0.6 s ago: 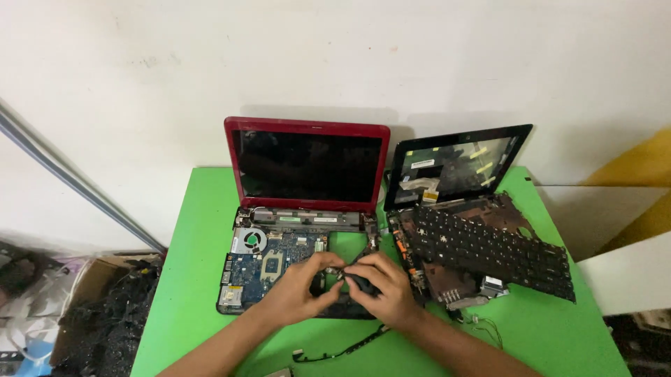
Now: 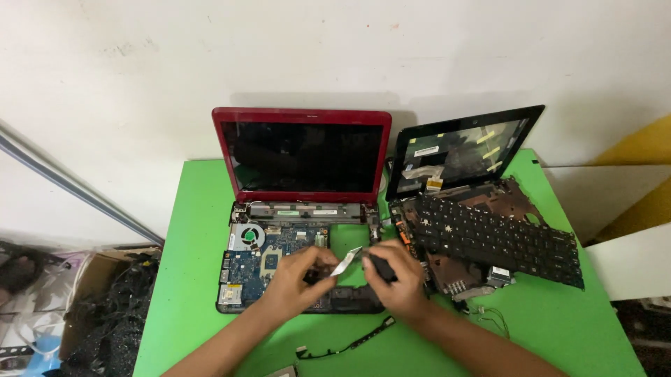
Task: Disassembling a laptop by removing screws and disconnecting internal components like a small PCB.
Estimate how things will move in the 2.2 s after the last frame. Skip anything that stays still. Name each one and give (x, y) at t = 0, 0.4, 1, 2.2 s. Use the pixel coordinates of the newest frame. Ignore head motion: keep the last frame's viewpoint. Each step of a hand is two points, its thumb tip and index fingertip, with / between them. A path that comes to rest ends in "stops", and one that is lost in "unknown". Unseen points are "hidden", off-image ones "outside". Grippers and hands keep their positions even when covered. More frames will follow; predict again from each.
small circuit board with white ribbon cable: (333, 268) (334, 269) (328, 253) (329, 264)
black-handled screwdriver: (381, 266) (378, 258) (375, 252) (359, 283)
left hand: (333, 273)/(333, 265) (332, 277)/(337, 275) (327, 253)/(318, 272) (337, 274)/(347, 259)
right hand: (366, 262)/(369, 255) (362, 252)/(361, 243) (362, 256)/(364, 237) (346, 284)/(341, 271)

